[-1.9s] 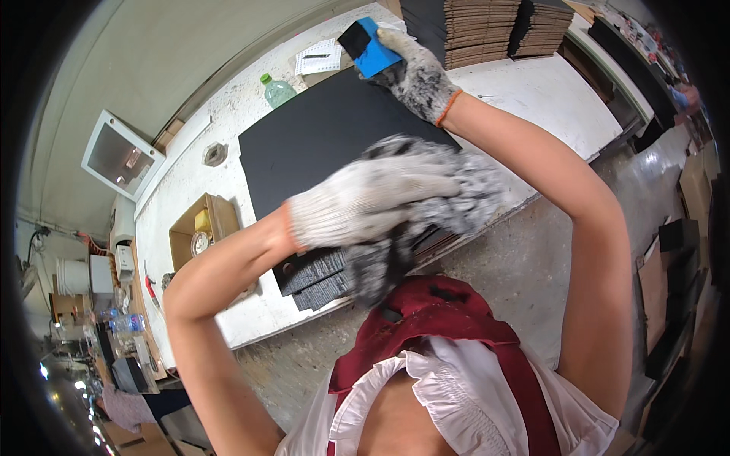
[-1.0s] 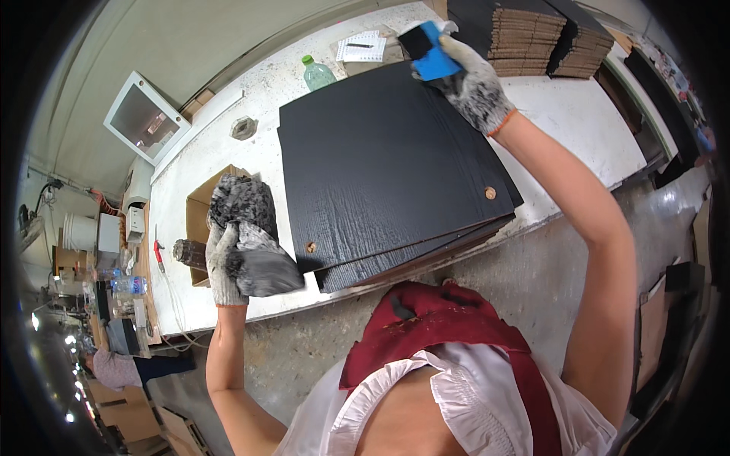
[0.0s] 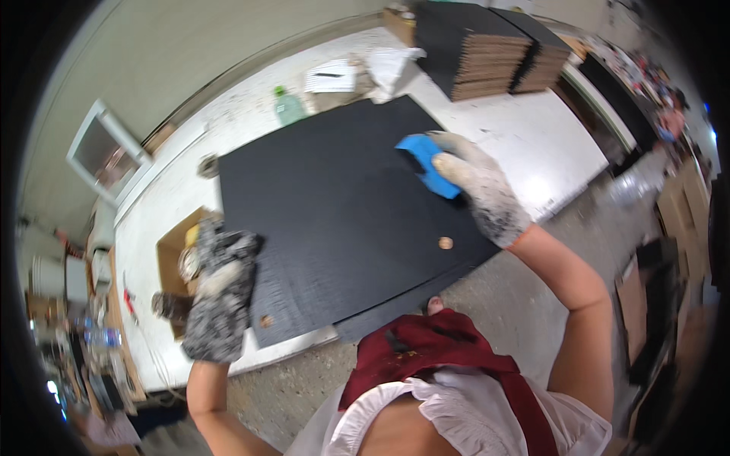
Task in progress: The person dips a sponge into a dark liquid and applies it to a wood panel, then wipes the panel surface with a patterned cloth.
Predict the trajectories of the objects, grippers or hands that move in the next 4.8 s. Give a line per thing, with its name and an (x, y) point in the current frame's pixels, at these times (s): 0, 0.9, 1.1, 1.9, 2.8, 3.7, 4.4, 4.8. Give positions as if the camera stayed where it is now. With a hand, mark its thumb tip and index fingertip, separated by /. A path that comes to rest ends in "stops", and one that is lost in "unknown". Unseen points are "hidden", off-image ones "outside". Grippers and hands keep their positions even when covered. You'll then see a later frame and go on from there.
gray patterned cloth: (224, 285) (498, 163) (496, 170) (447, 240) (370, 217) (338, 174) (490, 281) (494, 271)
blue sponge: (428, 164) (541, 150) (539, 152) (517, 139) (504, 174) (507, 166) (330, 293) (325, 304)
black wood panel: (342, 217) (509, 160) stops
black wood panel: (394, 310) (394, 310) (394, 310) (381, 195) (381, 212) (386, 225) (355, 215) (352, 198)
left hand: (231, 272)/(226, 240) (515, 156)/(516, 139) (514, 161)/(516, 148) (430, 289)/(452, 219) (354, 234)/(384, 196) (326, 191)/(342, 153) (471, 282)/(475, 270) (482, 278)/(489, 257)
right hand: (435, 160)/(430, 136) (547, 144)/(538, 143) (544, 148)/(537, 146) (537, 134)/(511, 132) (513, 183)/(504, 149) (526, 170)/(501, 143) (363, 293)/(307, 266) (349, 300)/(303, 287)

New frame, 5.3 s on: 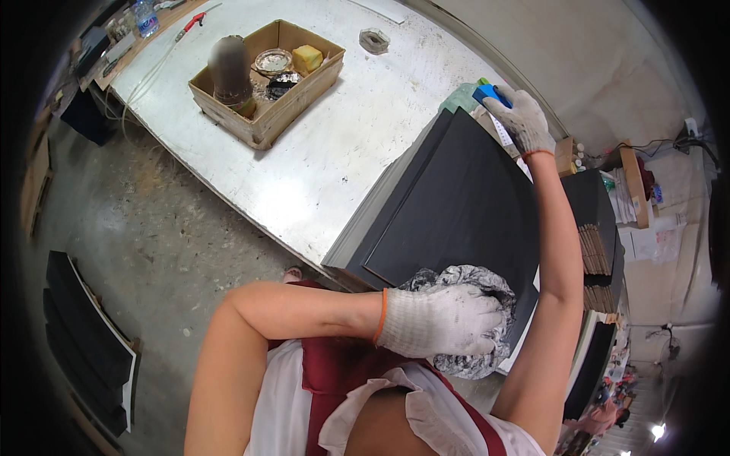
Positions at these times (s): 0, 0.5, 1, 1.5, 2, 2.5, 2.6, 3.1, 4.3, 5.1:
gray patterned cloth: (477, 313) (480, 310) (476, 317) (476, 320) (500, 175) (473, 187) (480, 189) (455, 296) (474, 128) (433, 219)
blue sponge: (490, 95) (491, 125) (551, 213) (515, 317) (508, 359) (356, 258) (412, 299) (534, 365) (529, 169) (532, 167)
black wood panel: (462, 211) (463, 217) (473, 227) (477, 233) (468, 254) (481, 250) (488, 253) (487, 235) (450, 226) (462, 244)
left hand: (461, 348)/(485, 341) (461, 346)/(490, 341) (450, 340)/(482, 341) (447, 338)/(481, 341) (482, 183)/(523, 169) (446, 185)/(496, 171) (450, 183)/(499, 173) (432, 275)/(478, 288) (450, 123)/(486, 112) (396, 219)/(452, 192)
right hand: (486, 100)/(495, 89) (494, 131)/(497, 123) (554, 218)/(557, 208) (504, 334)/(527, 313) (492, 378)/(523, 355) (367, 293)/(378, 258) (412, 325)/(433, 299) (525, 377)/(547, 364) (533, 174)/(544, 160) (533, 177)/(548, 160)

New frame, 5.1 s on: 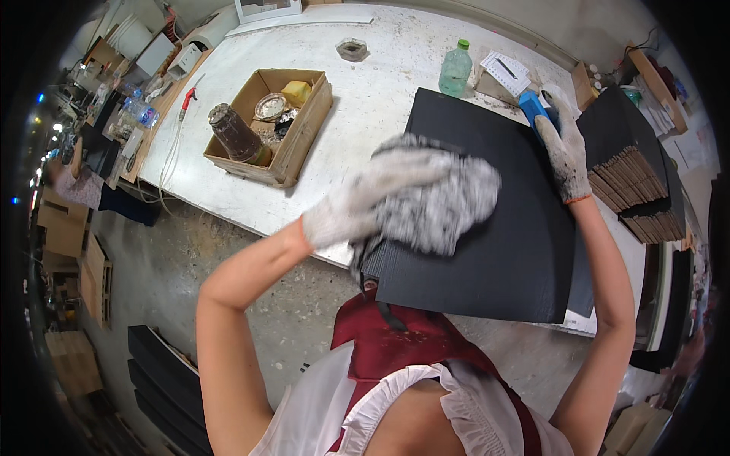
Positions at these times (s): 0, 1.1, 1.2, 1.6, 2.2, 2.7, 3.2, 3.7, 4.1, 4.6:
gray patterned cloth: (433, 203) (410, 227) (400, 258) (411, 91) (357, 144) (319, 23) (361, 106) (367, 265) (427, 230) (501, 127)
blue sponge: (534, 108) (530, 109) (535, 110) (532, 109) (575, 163) (581, 97) (692, 199) (563, 276) (586, 261) (579, 260)
black wood panel: (479, 217) (482, 209) (483, 208) (481, 211) (470, 216) (455, 159) (544, 179) (476, 205) (476, 203) (473, 209)
left hand: (400, 214)/(440, 170) (396, 241)/(416, 211) (388, 268)/(412, 237) (415, 97)/(412, 85) (368, 119)/(374, 112) (346, 34)/(356, 34) (370, 180)/(389, 121) (338, 264)/(366, 248) (364, 282)/(411, 232) (466, 139)/(500, 115)
right hand: (538, 118)/(548, 94) (537, 119)/(547, 95) (537, 120)/(547, 99) (537, 118)/(547, 97) (587, 159)/(576, 149) (599, 94)/(587, 82) (703, 224)/(684, 177) (564, 298)/(584, 254) (586, 284)/(601, 240) (578, 276)/(598, 253)

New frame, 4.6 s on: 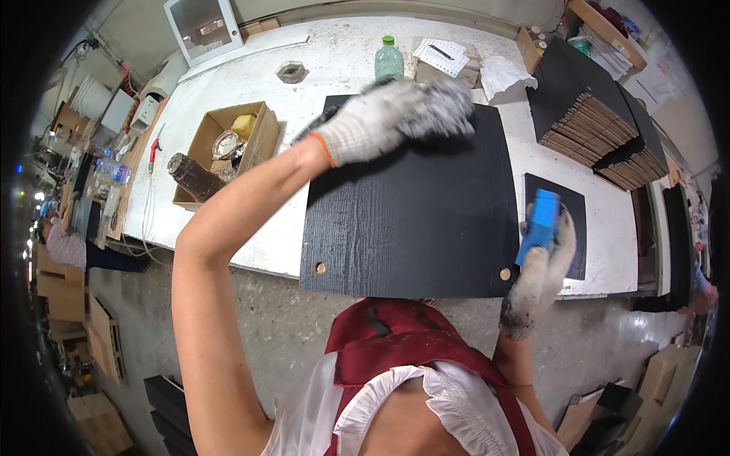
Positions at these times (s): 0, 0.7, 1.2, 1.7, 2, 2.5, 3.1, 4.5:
gray patterned cloth: (428, 112) (509, 177) (434, 293) (426, 310) (414, 297) (425, 282) (425, 284) (410, 221)
blue sponge: (540, 226) (569, 243) (518, 177) (299, 270) (299, 262) (357, 62) (412, 86) (547, 311)
black wood panel: (411, 199) (421, 199) (405, 202) (386, 184) (398, 166) (405, 184) (406, 185) (466, 207)
left hand: (395, 133)/(423, 99) (463, 186)/(507, 161) (454, 319)/(481, 290) (456, 327)/(473, 312) (463, 320)/(487, 298) (466, 322)/(485, 303) (449, 332)/(475, 311) (330, 231)/(335, 191)
right hand: (539, 243)/(563, 214) (563, 274)/(576, 237) (520, 222)/(525, 159) (323, 284)/(288, 248) (325, 273)/(291, 239) (353, 70)/(358, 54) (416, 90)/(418, 76) (540, 337)/(556, 296)

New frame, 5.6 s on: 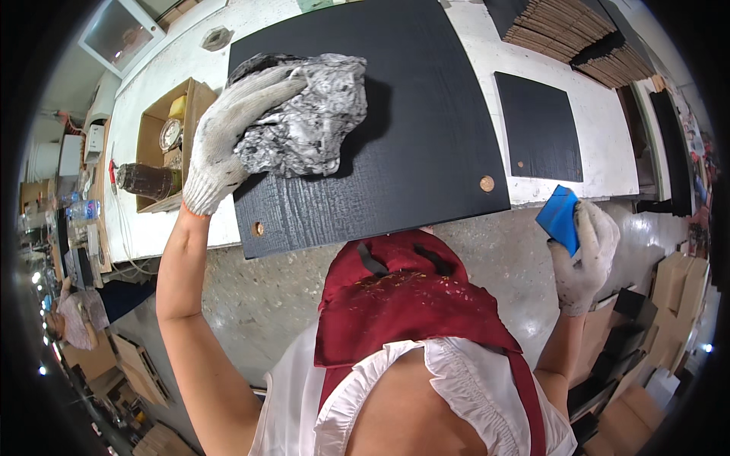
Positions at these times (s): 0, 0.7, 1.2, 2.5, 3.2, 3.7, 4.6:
gray patterned cloth: (308, 117) (307, 118) (299, 118) (331, 101) (466, 169) (304, 263) (295, 279)
blue sponge: (559, 219) (511, 207) (498, 196) (399, 188) (341, 4) outside outside
black wood panel: (371, 131) (357, 130) (333, 133) (332, 141) (335, 113) (327, 121) (331, 115)
left hand: (279, 155)/(293, 84) (291, 154)/(292, 81) (279, 148)/(286, 86) (289, 125)/(320, 76) (460, 225)/(517, 222) (291, 287)/(325, 241) (273, 314)/(307, 260)
right hand: (549, 242)/(570, 207) (527, 243)/(521, 192) (520, 237)/(514, 181) (433, 226)/(405, 147) outside outside outside

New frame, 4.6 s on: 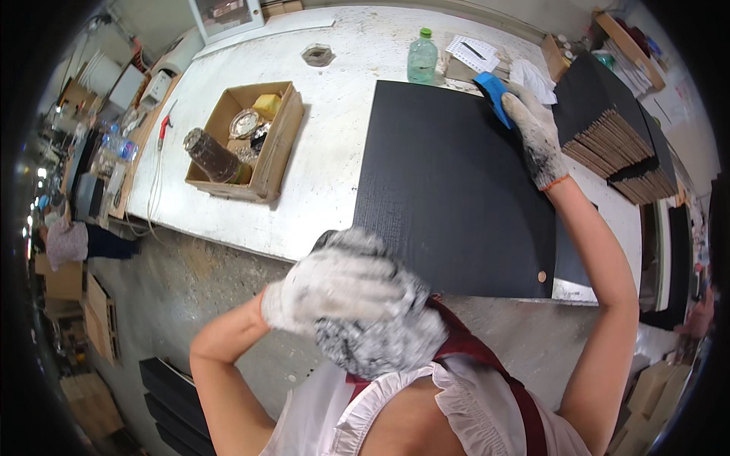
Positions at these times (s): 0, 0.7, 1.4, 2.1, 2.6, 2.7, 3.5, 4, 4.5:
gray patterned cloth: (376, 313) (321, 179) (434, 101) (540, 214) (531, 222) (533, 230) (536, 234) (534, 224) (539, 210)
blue sponge: (494, 97) (540, 186) (595, 224) (602, 246) stops
black wood panel: (456, 192) (464, 194) (545, 211) (573, 237) (567, 236) stops
left hand: (349, 339)/(387, 300) (323, 176)/(328, 154) (433, 81)/(448, 90) (550, 216)/(554, 211) (538, 227)/(541, 224) (543, 230)/(544, 229) (547, 233)/(545, 235) (543, 221)/(544, 218) (545, 210)/(547, 210)
right hand: (508, 96)/(505, 87) (548, 197)/(555, 170) (609, 235)/(593, 212) (609, 250)/(603, 240) (605, 244)/(603, 238) (606, 244)/(601, 238) (600, 242)/(599, 240) (602, 242)/(604, 238) (608, 246)/(606, 244)

